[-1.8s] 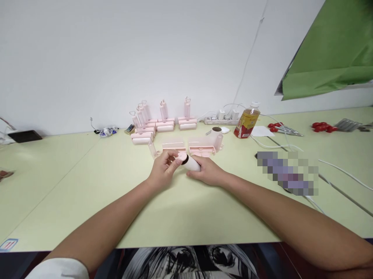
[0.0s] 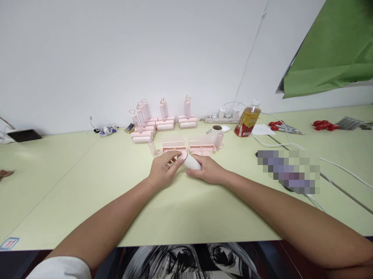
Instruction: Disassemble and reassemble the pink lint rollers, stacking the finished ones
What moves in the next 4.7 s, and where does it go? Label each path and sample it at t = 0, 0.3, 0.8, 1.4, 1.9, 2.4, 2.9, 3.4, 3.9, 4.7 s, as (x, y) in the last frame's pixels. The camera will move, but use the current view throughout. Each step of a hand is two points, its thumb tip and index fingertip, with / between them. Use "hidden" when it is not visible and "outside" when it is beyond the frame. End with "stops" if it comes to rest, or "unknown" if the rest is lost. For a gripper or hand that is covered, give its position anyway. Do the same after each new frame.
white adhesive paper roll: (192, 163) (192, 163) (191, 159) (192, 157) (194, 157) (195, 156) (196, 154) (200, 152) (195, 155) (196, 156)
round pink end cap: (184, 155) (184, 156) (184, 153) (185, 150) (189, 145) (191, 144) (193, 141) hidden hidden hidden
round pink end cap: hidden hidden hidden hidden (178, 156) (181, 165) (183, 165) stops
left hand: (182, 160)/(183, 156) (183, 162)/(184, 155) (186, 166)/(174, 143) (170, 163)/(168, 163) (179, 158)/(178, 160) (186, 165)/(182, 165) (186, 168)/(174, 171) (188, 166)/(178, 167) (187, 166)/(177, 167) (188, 165)/(179, 168)
right hand: (188, 172)/(185, 164) (188, 173)/(185, 164) (187, 170)/(185, 161) (187, 167)/(186, 159) (188, 162)/(190, 159) (189, 161)/(190, 159) (191, 157)/(194, 159) (194, 155)/(194, 153) (200, 152)/(188, 154) (208, 144)/(192, 151)

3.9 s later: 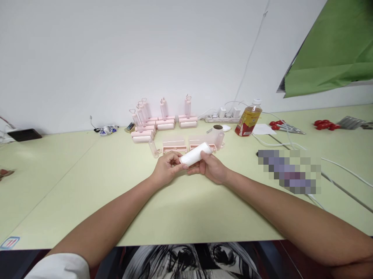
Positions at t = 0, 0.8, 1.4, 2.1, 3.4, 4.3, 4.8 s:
white adhesive paper roll: (196, 154) (197, 155) (196, 160) (195, 160) (198, 158) (195, 163) (197, 173)
pink lint roller frame: (174, 149) (174, 149) (174, 149) (178, 155) (178, 151) (184, 160) (186, 180)
left hand: (188, 165)/(177, 166) (189, 164)/(180, 168) (192, 170)/(185, 172) (176, 158)/(171, 156) (185, 154)/(181, 150) (189, 161)/(184, 150) (187, 168)/(190, 157)
right hand: (200, 152)/(189, 154) (209, 144)/(193, 151) (204, 155)/(188, 154) (199, 154)/(188, 153) (207, 142)/(193, 152) (200, 146)/(184, 161) (193, 154)/(183, 171)

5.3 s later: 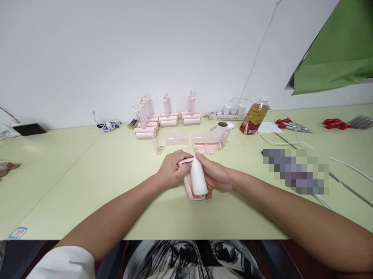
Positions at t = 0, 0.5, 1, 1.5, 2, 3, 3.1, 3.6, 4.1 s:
white adhesive paper roll: (198, 177) (195, 173) (195, 172) (195, 175) (199, 170) (204, 170) stops
pink lint roller frame: (189, 183) (186, 180) (186, 179) (184, 181) (196, 183) (203, 183) (203, 183) (204, 183) (201, 180)
left hand: (187, 164)/(195, 162) (183, 159)/(182, 165) (187, 157)/(188, 161) (187, 158)/(186, 162) (191, 168)/(191, 161) (192, 174)/(192, 176) (192, 174)/(193, 176) (193, 173)/(192, 176) (196, 174)/(194, 170)
right hand: (195, 154)/(186, 176) (186, 165)/(185, 163) (186, 166)/(187, 162) (185, 171)/(185, 163) (193, 177)/(188, 159) (207, 180)/(193, 167) (206, 181)/(193, 168) (209, 182)/(194, 168) (200, 181)/(191, 166)

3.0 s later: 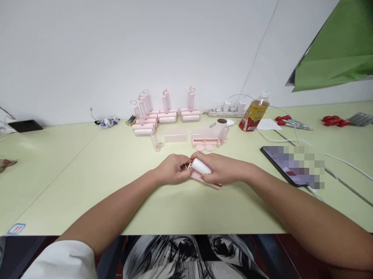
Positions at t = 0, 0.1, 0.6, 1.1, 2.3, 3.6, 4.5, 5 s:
white adhesive paper roll: (202, 167) (202, 167) (203, 167) (202, 167) (199, 157) (211, 149) (206, 159) (204, 161)
pink lint roller frame: (202, 179) (202, 179) (202, 179) (200, 177) (197, 166) (202, 151) (198, 161) (197, 164)
translucent pink roller handle: (155, 142) (155, 142) (155, 142) (155, 142) (155, 139) (182, 156) (187, 161) (188, 163)
left hand: (191, 171)/(191, 172) (191, 171)/(191, 172) (192, 170)/(191, 173) (195, 171)/(192, 166) (168, 140)/(159, 130) (186, 160)/(188, 153) (189, 167)/(192, 159) (190, 168)/(190, 163)
right hand: (205, 177)/(192, 164) (205, 177)/(192, 164) (207, 178)/(193, 165) (199, 177)/(190, 162) (195, 163)/(193, 146) (207, 138)/(198, 139) (196, 155)/(198, 147) (194, 156)/(197, 148)

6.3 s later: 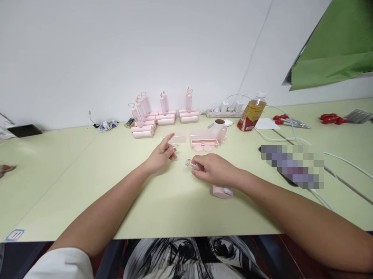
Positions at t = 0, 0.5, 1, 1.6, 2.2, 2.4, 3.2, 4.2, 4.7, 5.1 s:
white adhesive paper roll: hidden hidden hidden (226, 164) (230, 162) (232, 161) (234, 165) (195, 158) (184, 158) (184, 156)
pink lint roller frame: (221, 191) (222, 193) (222, 192) (229, 192) (226, 159) (224, 158) (223, 161) (203, 155) (193, 157) (193, 155)
translucent pink roller handle: (192, 164) (192, 165) (195, 162) (196, 171) (197, 171) (198, 172) (197, 176) (221, 148) (215, 156) (216, 156)
pink heart-loop handle cap: (174, 146) (183, 156) (186, 156) (190, 167) (189, 169) (191, 172) (192, 176) (249, 139) (243, 157) (245, 158)
translucent roller cover: (177, 139) (177, 139) (177, 139) (177, 139) (177, 139) (177, 139) (177, 139) (175, 142) (175, 153) (175, 155)
left hand: (174, 148)/(174, 138) (186, 151)/(184, 142) (188, 155)/(184, 156) (191, 171)/(189, 171) (193, 171)/(188, 171) (194, 175)/(183, 178) (195, 179)/(186, 184) (175, 142)/(176, 134) (178, 153)/(183, 143) (177, 152)/(182, 144)
right hand: (195, 171)/(199, 172) (190, 173)/(196, 172) (192, 169)/(198, 169) (200, 176)/(199, 177) (200, 174)/(202, 176) (202, 174)/(203, 175) (201, 178)/(202, 179) (220, 142)/(217, 146) (214, 157)/(211, 153) (214, 157)/(210, 152)

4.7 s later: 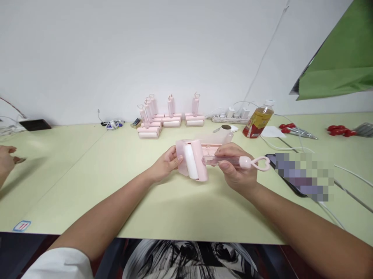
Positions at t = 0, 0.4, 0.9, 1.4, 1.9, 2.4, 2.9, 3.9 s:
pink lint roller frame: (199, 160) (200, 158) (194, 160) (188, 167) (177, 156) (181, 130) (193, 123) hidden
translucent pink roller handle: (221, 160) (223, 160) (213, 162) (203, 176) (175, 142) (178, 118) (193, 111) hidden
pink heart-loop handle cap: (252, 163) (254, 165) (236, 164) (217, 187) (174, 129) (177, 109) (194, 101) hidden
translucent roller cover: (181, 156) (181, 157) (184, 160) (186, 160) (179, 163) (182, 136) (194, 128) hidden
white adhesive paper roll: (225, 133) (225, 133) (225, 133) (225, 133) (225, 133) (225, 133) (225, 133) (213, 117)
left hand: (184, 156)/(188, 146) (183, 155)/(187, 147) (189, 157)/(192, 153) (194, 178)/(189, 158) (176, 160)/(174, 158) (177, 134)/(176, 131) (190, 124)/(188, 122) (211, 114)/(207, 115)
right hand: (221, 162)/(217, 157) (221, 162)/(217, 157) (204, 165)/(202, 159) (200, 161)/(198, 156) (200, 162)/(196, 163) (188, 182)/(184, 181) (187, 183)/(182, 183) (200, 164)/(198, 160)

